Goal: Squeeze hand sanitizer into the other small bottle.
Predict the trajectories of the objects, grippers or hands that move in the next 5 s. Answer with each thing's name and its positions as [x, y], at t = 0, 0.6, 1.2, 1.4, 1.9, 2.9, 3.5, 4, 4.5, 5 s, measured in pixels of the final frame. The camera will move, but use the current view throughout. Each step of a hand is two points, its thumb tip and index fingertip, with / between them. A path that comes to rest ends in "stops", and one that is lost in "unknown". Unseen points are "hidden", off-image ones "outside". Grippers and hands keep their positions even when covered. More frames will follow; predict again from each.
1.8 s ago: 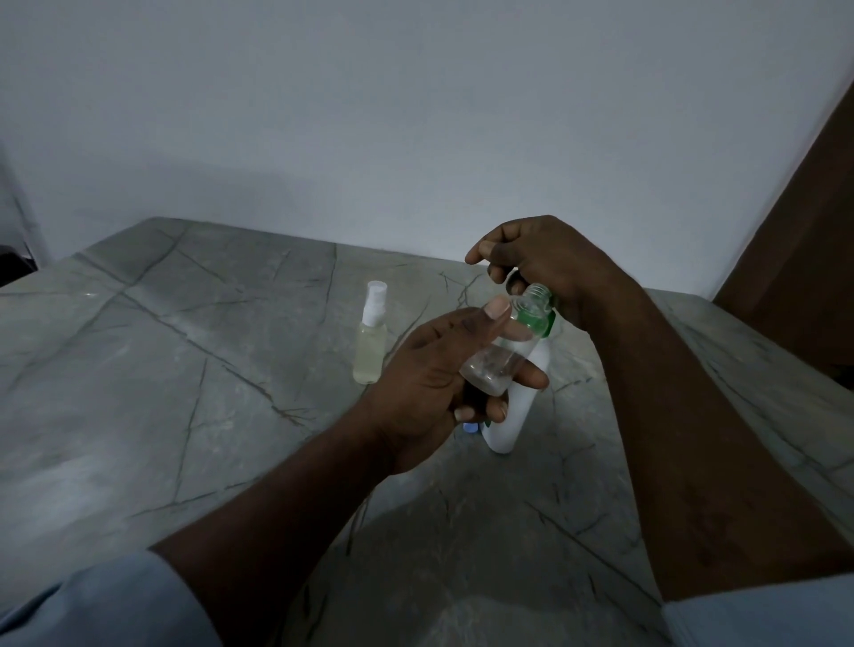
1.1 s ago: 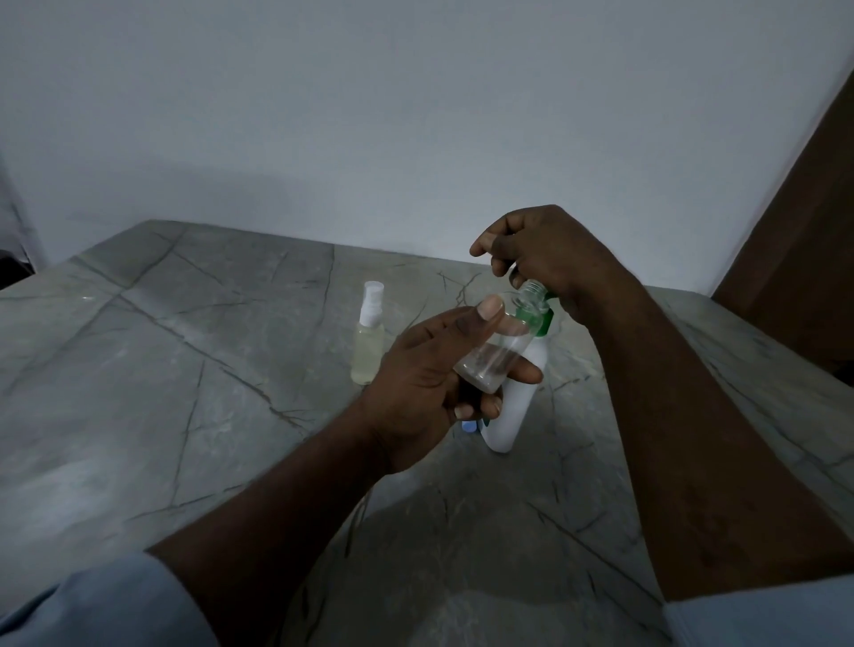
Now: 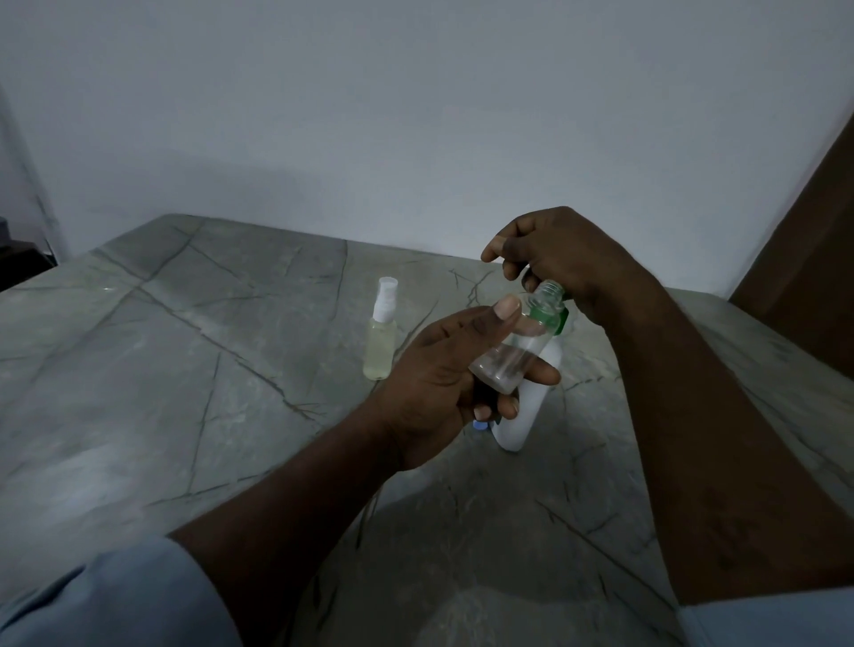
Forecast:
right hand: [506, 247]/[488, 258] [495, 252]/[485, 267] [495, 263]/[482, 277] [492, 251]/[486, 267] [497, 260]/[482, 278] [500, 244]/[488, 266] [504, 268]/[485, 281] [504, 251]/[486, 262] [499, 252]/[486, 270] [495, 261]/[483, 275]

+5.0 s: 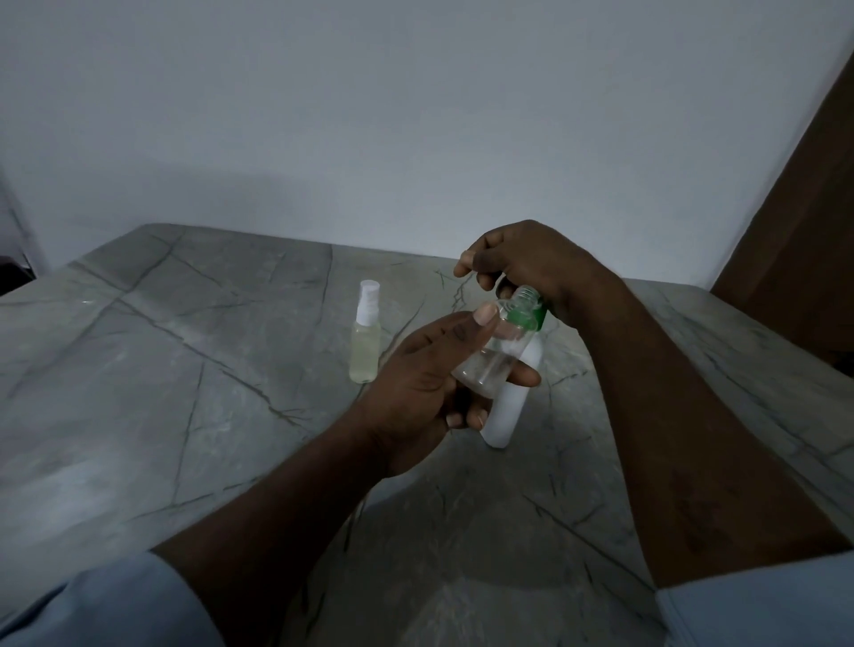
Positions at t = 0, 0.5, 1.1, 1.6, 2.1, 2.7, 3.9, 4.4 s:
right hand: [475, 260]/[464, 275] [465, 250]/[463, 262] [464, 239]/[470, 255] [465, 252]/[467, 266] [470, 261]/[466, 273] [468, 248]/[467, 265] [461, 240]/[466, 262] [463, 258]/[462, 276]

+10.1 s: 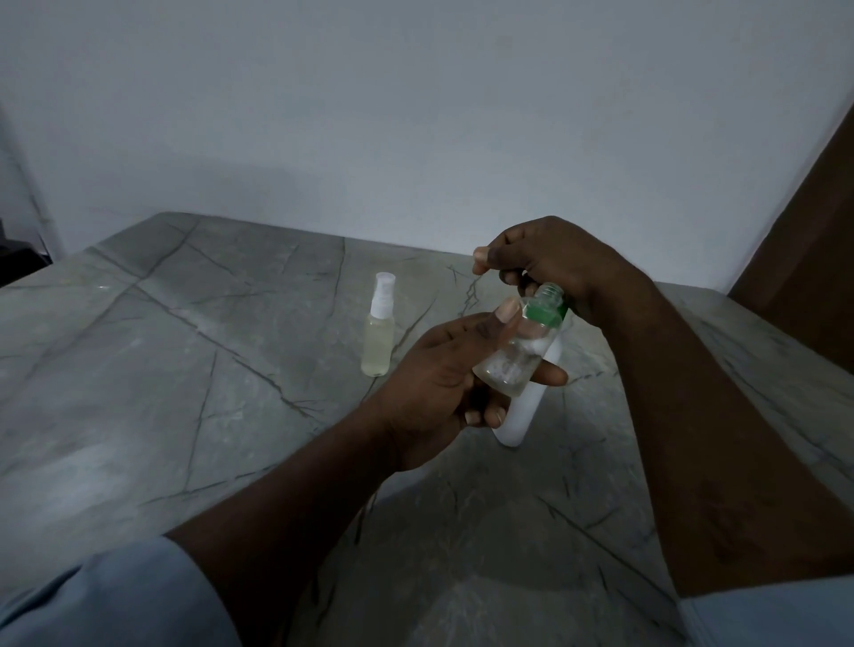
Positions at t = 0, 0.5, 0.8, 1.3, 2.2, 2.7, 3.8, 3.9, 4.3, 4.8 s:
right hand: [481, 254]/[479, 271] [479, 243]/[481, 262] [478, 251]/[481, 269] [478, 251]/[479, 268] [481, 250]/[480, 271] [483, 248]/[480, 270] [487, 229]/[489, 247] [487, 229]/[489, 247] [487, 249]/[482, 265] [491, 244]/[483, 258]

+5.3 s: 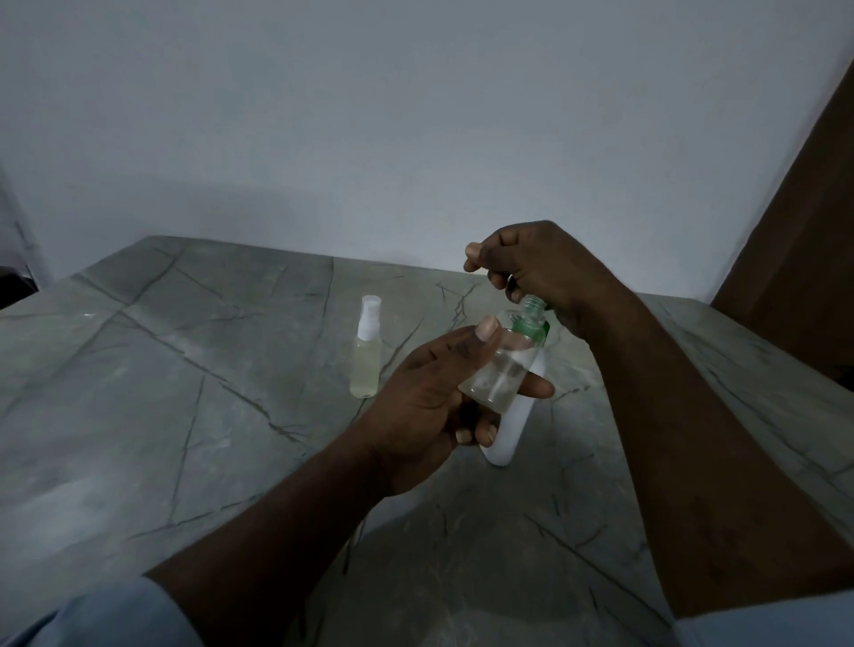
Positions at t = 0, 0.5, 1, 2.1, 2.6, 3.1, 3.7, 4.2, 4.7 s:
right hand: [471, 249]/[469, 273] [470, 271]/[465, 287] [468, 273]/[463, 289] [463, 255]/[468, 275] [463, 268]/[466, 288] [463, 274]/[463, 288] [465, 273]/[464, 288] [464, 257]/[469, 277] [464, 272]/[465, 290]

